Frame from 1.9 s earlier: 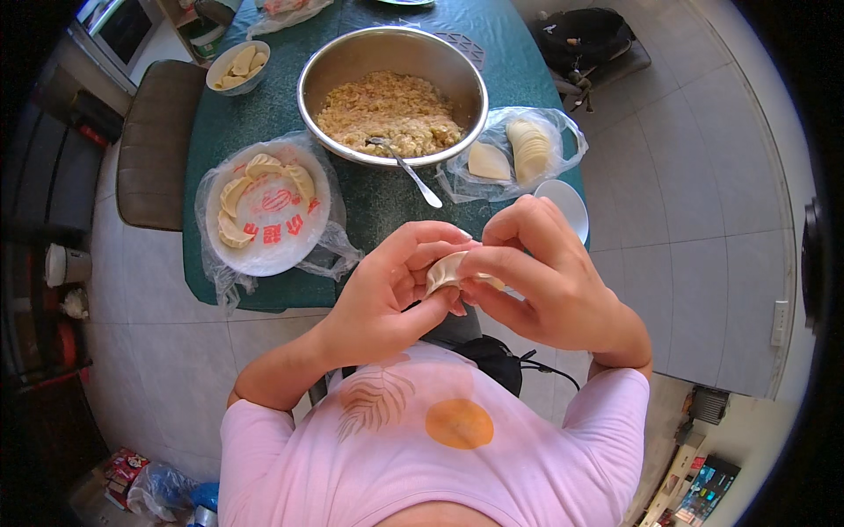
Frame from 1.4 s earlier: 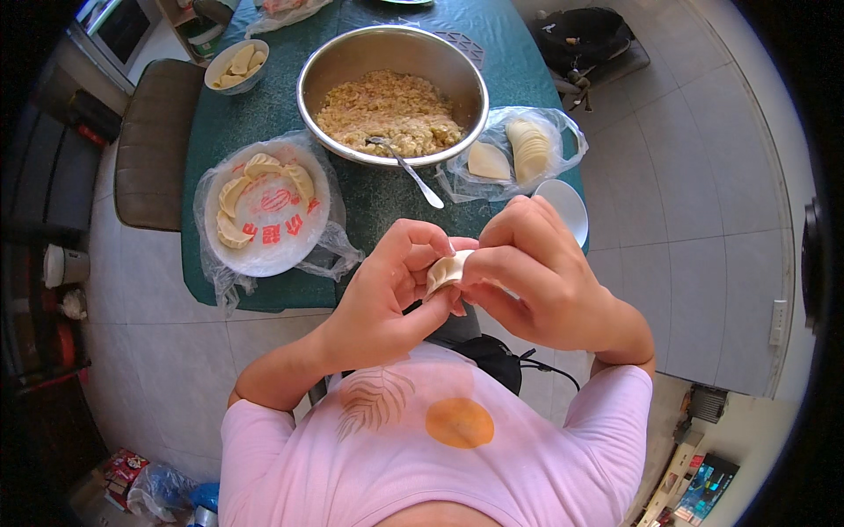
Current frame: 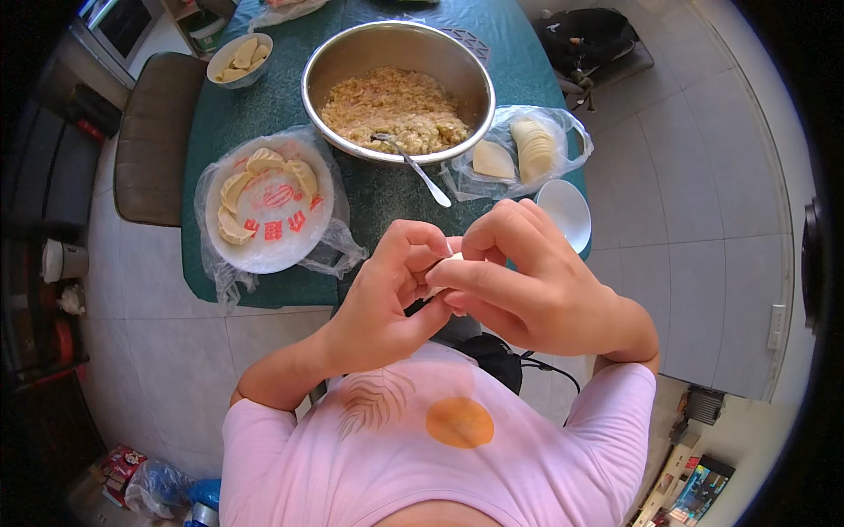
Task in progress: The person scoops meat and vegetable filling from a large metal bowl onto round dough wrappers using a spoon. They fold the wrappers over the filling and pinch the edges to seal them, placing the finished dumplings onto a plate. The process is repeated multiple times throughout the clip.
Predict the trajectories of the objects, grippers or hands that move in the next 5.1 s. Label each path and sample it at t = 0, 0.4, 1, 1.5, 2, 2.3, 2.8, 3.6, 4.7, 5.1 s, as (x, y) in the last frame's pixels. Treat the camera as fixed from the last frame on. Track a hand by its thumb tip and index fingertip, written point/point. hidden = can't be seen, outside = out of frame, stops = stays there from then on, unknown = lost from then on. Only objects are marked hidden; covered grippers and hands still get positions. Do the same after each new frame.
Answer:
pleated dumpling: (448, 267) (455, 270) (448, 266) (432, 256) (392, 261) (355, 273) (304, 282) (289, 234) (271, 243) (266, 245)
left hand: (452, 304)/(446, 247) (445, 292)/(440, 239) (452, 288)/(464, 230) (436, 273)/(446, 219) (414, 281)/(420, 228) (362, 291)/(363, 229) (305, 287)/(303, 241) (240, 268)/(228, 238) (259, 265)/(265, 242) (282, 274)/(297, 244)
right hand: (468, 302)/(457, 280) (468, 291)/(464, 265) (482, 277)/(475, 253) (479, 268)/(474, 236) (429, 276)/(412, 234) (388, 282)/(369, 247) (318, 300)/(307, 263) (275, 220)/(283, 220) (406, 278)/(403, 278) (492, 159)/(484, 144)

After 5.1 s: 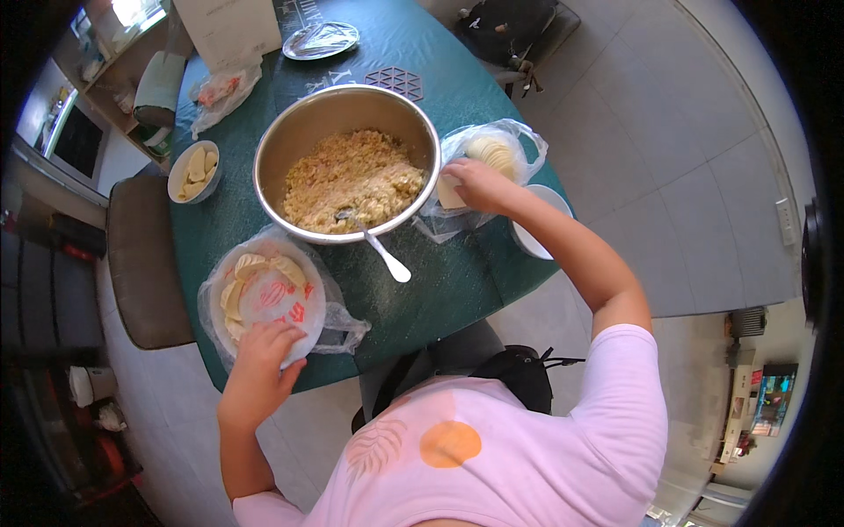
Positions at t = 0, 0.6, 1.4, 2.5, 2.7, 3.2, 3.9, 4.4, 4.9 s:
round dough wrapper: (451, 192) (456, 205) (476, 280) (438, 307) (423, 310) (390, 324) (357, 277) (369, 283) (339, 227)
metal spoon: (373, 241) (373, 241) (373, 241) (373, 241) (373, 241) (379, 168) (380, 196) (372, 194) (397, 151)
left hand: (299, 366)/(302, 337) (438, 239)/(470, 248) (475, 278)/(466, 247) (419, 300)/(427, 288) (410, 301)/(415, 288) (387, 324)/(384, 301) (341, 270)/(353, 250) (354, 273)/(365, 251) (301, 217)/(328, 196)
right hand: (455, 187)/(443, 175) (481, 212)/(478, 205) (486, 261)/(478, 250) (433, 281)/(425, 263) (413, 271)/(398, 247) (396, 175)/(387, 170) (391, 201)/(379, 195) (395, 181)/(389, 183) (439, 128)/(420, 130)

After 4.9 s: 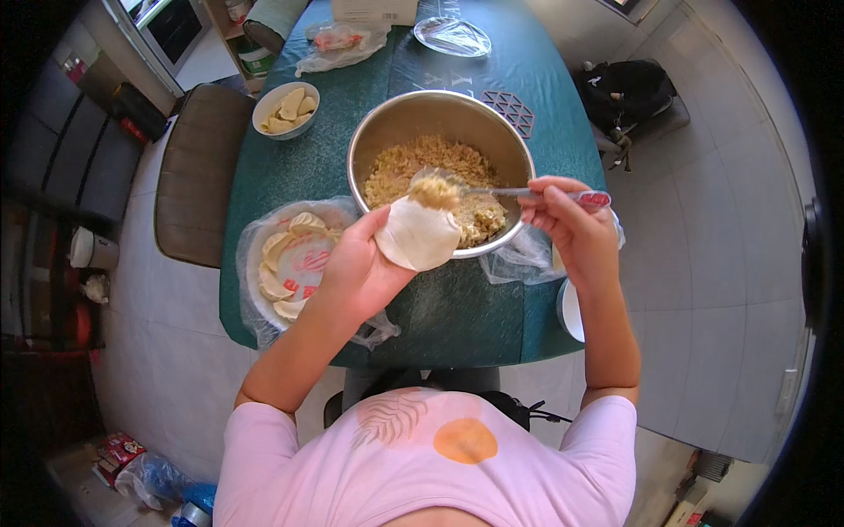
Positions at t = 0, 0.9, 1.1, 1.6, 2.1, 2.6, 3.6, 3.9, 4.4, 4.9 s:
round dough wrapper: (418, 233) (420, 212) (419, 214) (418, 222) (370, 221) (343, 227) (330, 222) (322, 222) (317, 223) (352, 214)
metal spoon: (508, 194) (489, 248) (495, 244) (482, 251) (478, 200) (438, 179) (419, 197) (432, 170) (418, 187) (489, 159)
left hand: (386, 207)/(417, 197) (383, 197)/(418, 181) (382, 200)/(418, 182) (380, 203)/(417, 186) (331, 208)/(364, 193) (305, 225)/(329, 203) (294, 227)/(317, 201) (285, 229)/(310, 201) (282, 231)/(308, 203) (330, 236)/(346, 196)
right hand: (552, 190)/(533, 182) (528, 291)/(515, 276) (528, 297)/(514, 274) (519, 310)/(500, 278) (496, 225)/(486, 213) (449, 194)/(437, 187) (443, 205)/(428, 197) (444, 176)/(435, 167) (433, 188)/(426, 184) (528, 153)/(513, 149)

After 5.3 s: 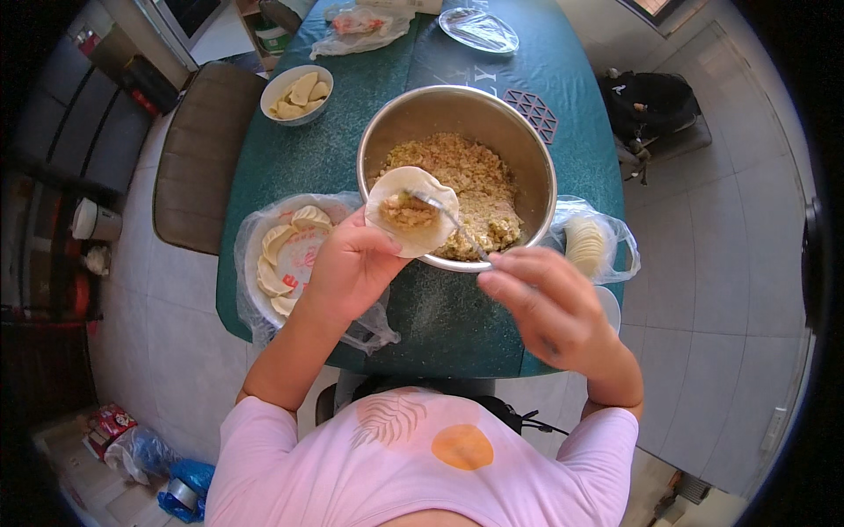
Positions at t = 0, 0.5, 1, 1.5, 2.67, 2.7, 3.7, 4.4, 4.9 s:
round dough wrapper: (411, 212) (399, 222) (386, 266) (537, 374) (567, 355) (568, 355) (576, 358) (575, 372) (559, 381)
metal spoon: (472, 242) (499, 224) (480, 272) stops
left hand: (393, 242)/(414, 187) (382, 254)/(401, 200) (362, 296)/(385, 238) (509, 407)/(546, 347) (546, 380)/(574, 330) (546, 379)/(574, 329) (551, 381)/(583, 333) (553, 394)/(585, 347) (569, 398)/(574, 355)
right hand: (515, 303)/(498, 270) (523, 291)/(509, 259) (563, 287)/(556, 269) (586, 330)/(569, 320) (589, 332)/(579, 319) (589, 333)/(579, 320) (587, 330)/(574, 317) (618, 356)/(609, 355) (588, 382)/(596, 377)

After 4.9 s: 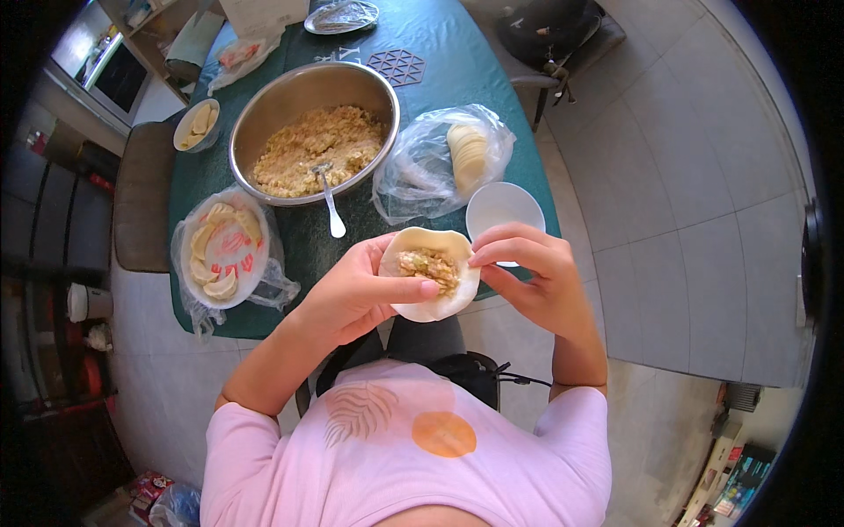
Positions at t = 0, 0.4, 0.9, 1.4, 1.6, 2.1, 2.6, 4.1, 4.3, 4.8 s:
round dough wrapper: (430, 274) (422, 277) (418, 283) (417, 290) (413, 282) (412, 293) (411, 294) (406, 290) stops
left hand: (436, 287)/(449, 244) (439, 280)/(438, 254) (439, 276)/(437, 265) (436, 277)/(438, 267) (429, 275)/(431, 265) (434, 287)/(434, 279) (423, 286)/(422, 269) (412, 283)/(412, 269) (414, 287)/(416, 272) (409, 304)/(416, 250)
right hand: (481, 272)/(479, 259) (467, 277)/(467, 255) (461, 287)/(460, 271) (460, 285)/(459, 272) (455, 287)/(457, 270) (451, 294)/(452, 278) (451, 295)/(454, 277) (446, 297)/(436, 272) (444, 302)/(433, 279) (438, 287)/(429, 266)

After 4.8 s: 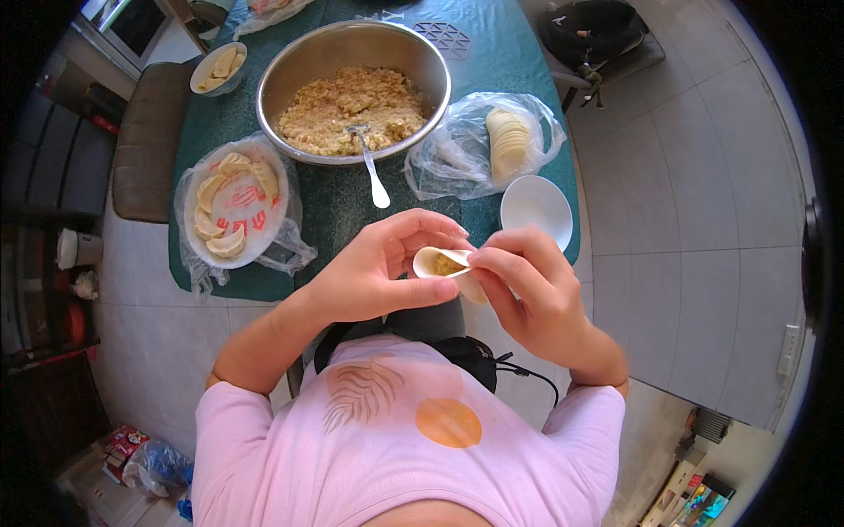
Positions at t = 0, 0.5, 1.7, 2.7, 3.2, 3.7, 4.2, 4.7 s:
round dough wrapper: (447, 270) (364, 243) (298, 223) (299, 209) (285, 171) (294, 155) stops
metal spoon: (369, 165) (369, 165) (321, 91) (334, 94) (369, 64) (342, 83) (293, 117) (328, 78)
left hand: (450, 290)/(462, 234) (370, 250)/(389, 220) (306, 232)/(320, 211) (305, 230)/(318, 194) (295, 185)/(304, 152) (304, 169)/(314, 142) (300, 161)/(308, 137) (302, 164)/(306, 132)
right hand: (479, 275)/(479, 253) (416, 213)/(400, 171) (331, 89)/(334, 88) (356, 80)/(351, 85) (439, 35)/(417, 43) (441, 52)/(411, 56) (357, 186)/(332, 141) (405, 119)/(378, 92)

